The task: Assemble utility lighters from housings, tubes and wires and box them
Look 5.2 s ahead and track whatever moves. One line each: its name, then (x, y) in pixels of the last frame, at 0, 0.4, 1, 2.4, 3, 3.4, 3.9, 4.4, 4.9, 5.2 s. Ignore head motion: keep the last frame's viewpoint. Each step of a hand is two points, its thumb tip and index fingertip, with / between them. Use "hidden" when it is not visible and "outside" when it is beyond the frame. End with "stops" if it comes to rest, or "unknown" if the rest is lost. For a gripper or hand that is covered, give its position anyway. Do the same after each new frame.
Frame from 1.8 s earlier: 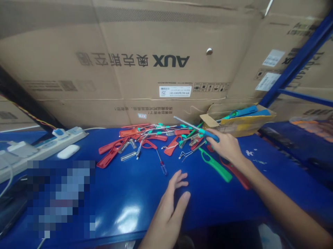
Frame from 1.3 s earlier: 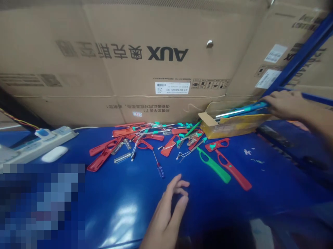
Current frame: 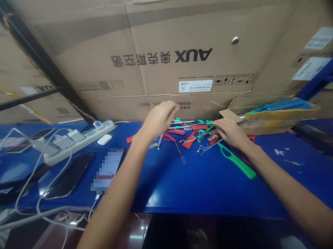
red lighter housing half: (166, 137) (166, 137) (176, 134) (200, 144) (203, 156) (191, 175) (191, 170) (191, 170) (193, 172) (201, 160)
metal tube with green collar and wires: hidden hidden hidden hidden hidden hidden (169, 133) (207, 132) (215, 122) (202, 128)
small screwdriver with clear purple handle: (181, 156) (181, 156) (181, 156) (181, 156) (181, 156) (181, 156) (181, 155) (188, 148) stops
left hand: (176, 109)/(178, 113) (170, 135)/(171, 133) (173, 136)/(174, 134) (193, 143)/(198, 143) (168, 126)/(167, 119) (171, 134)/(171, 133) (170, 132)/(170, 133) (189, 134)/(191, 135) (189, 173)/(184, 161) (196, 169)/(191, 160)
right hand: (217, 127)/(209, 125) (218, 131)/(211, 129) (211, 139)/(205, 140) (202, 152)/(194, 136) (204, 174)/(197, 155) (199, 192)/(186, 177) (194, 178)/(187, 167) (203, 137)/(192, 133) (213, 128)/(205, 131) (205, 135)/(198, 135)

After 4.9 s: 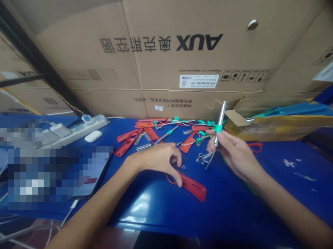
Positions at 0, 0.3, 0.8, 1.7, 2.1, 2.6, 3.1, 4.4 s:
red lighter housing half: (188, 185) (199, 169) (194, 166) stops
metal tube with green collar and wires: (219, 127) (203, 131) (181, 154) (173, 161) (167, 162) (165, 159) (164, 163) (166, 159)
left hand: (183, 184)/(179, 168) (193, 180)/(187, 167) (189, 152)/(184, 149) (180, 167)/(181, 167) (171, 166)/(171, 165) (170, 165)/(169, 162) (173, 170)/(170, 165) (174, 162)/(174, 161)
right hand: (216, 133)/(206, 136) (206, 141)/(197, 139) (197, 158)/(188, 150) (191, 167)/(188, 159) (195, 169)/(190, 159) (197, 161)/(194, 158) (198, 166)/(199, 165) (199, 163)/(198, 165)

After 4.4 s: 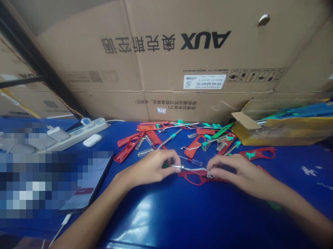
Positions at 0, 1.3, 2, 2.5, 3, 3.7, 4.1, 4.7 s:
metal tube with green collar and wires: (171, 167) (174, 168) (176, 169) (172, 159) (169, 165) (171, 173) (171, 176) (173, 177)
left hand: (180, 170)/(179, 169) (189, 173)/(188, 171) (189, 173)/(190, 172) (184, 162)/(181, 161) (181, 166)/(178, 164) (182, 178)/(180, 175) (184, 182)/(180, 178) (185, 184)/(178, 177)
right hand: (209, 172)/(207, 174) (202, 168)/(200, 170) (206, 171)/(205, 173) (206, 176)/(213, 162) (208, 169)/(206, 167) (210, 180)/(208, 181) (210, 179)/(207, 181) (209, 178)/(208, 175)

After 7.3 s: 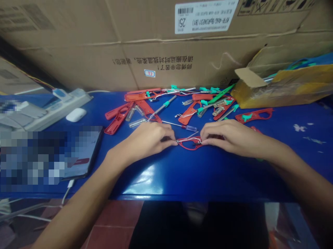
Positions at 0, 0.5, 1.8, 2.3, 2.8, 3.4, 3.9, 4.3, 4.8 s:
left hand: (176, 144)/(173, 144) (177, 143)/(173, 143) (175, 147)/(171, 145) (175, 147)/(172, 146) (174, 148)/(172, 147) (176, 148)/(172, 147) (174, 147)/(172, 146) (173, 145)/(171, 145) (177, 145)/(169, 138)
right hand: (202, 142)/(205, 145) (201, 142)/(200, 141) (195, 137)/(196, 138) (191, 142)/(191, 141) (191, 142)/(189, 141) (189, 139)/(188, 141) (200, 138)/(193, 138) (200, 144)/(193, 143) (202, 135)/(197, 135)

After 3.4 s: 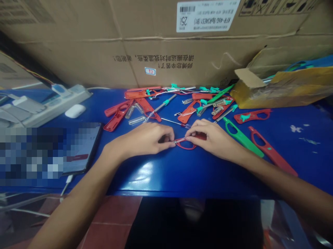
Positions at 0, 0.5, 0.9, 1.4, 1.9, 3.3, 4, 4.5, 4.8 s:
small green plastic trigger: hidden hidden (199, 109) (199, 109) (199, 110) (181, 117) (181, 121) (183, 135) (182, 141)
left hand: (174, 146)/(171, 145) (173, 144)/(171, 144) (171, 143)/(170, 143) (176, 142)/(168, 136) (170, 126)/(166, 127) (180, 124)/(178, 119) (176, 126)/(181, 119) (178, 134)/(177, 134) (179, 139)/(177, 139)
right hand: (187, 137)/(186, 139) (198, 136)/(191, 136) (198, 142)/(191, 141) (200, 133)/(196, 134) (201, 111)/(200, 103) (186, 141)/(174, 123) (197, 137)/(186, 124) (198, 148)/(195, 140) (198, 144)/(196, 142)

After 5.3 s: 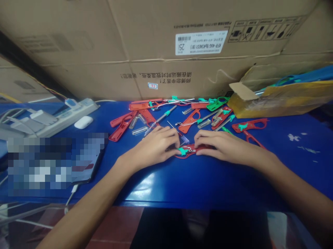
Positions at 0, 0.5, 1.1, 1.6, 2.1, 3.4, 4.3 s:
left hand: (181, 152)/(177, 150) (185, 151)/(177, 149) (184, 151)/(177, 149) (183, 152)/(178, 149) (183, 152)/(179, 149) (174, 143)/(173, 142) (171, 148)/(169, 150)
right hand: (197, 152)/(196, 153) (196, 153)/(198, 153) (196, 153)/(198, 153) (196, 153)/(198, 154) (196, 153)/(198, 153) (192, 162)/(185, 154) (194, 154)/(184, 151)

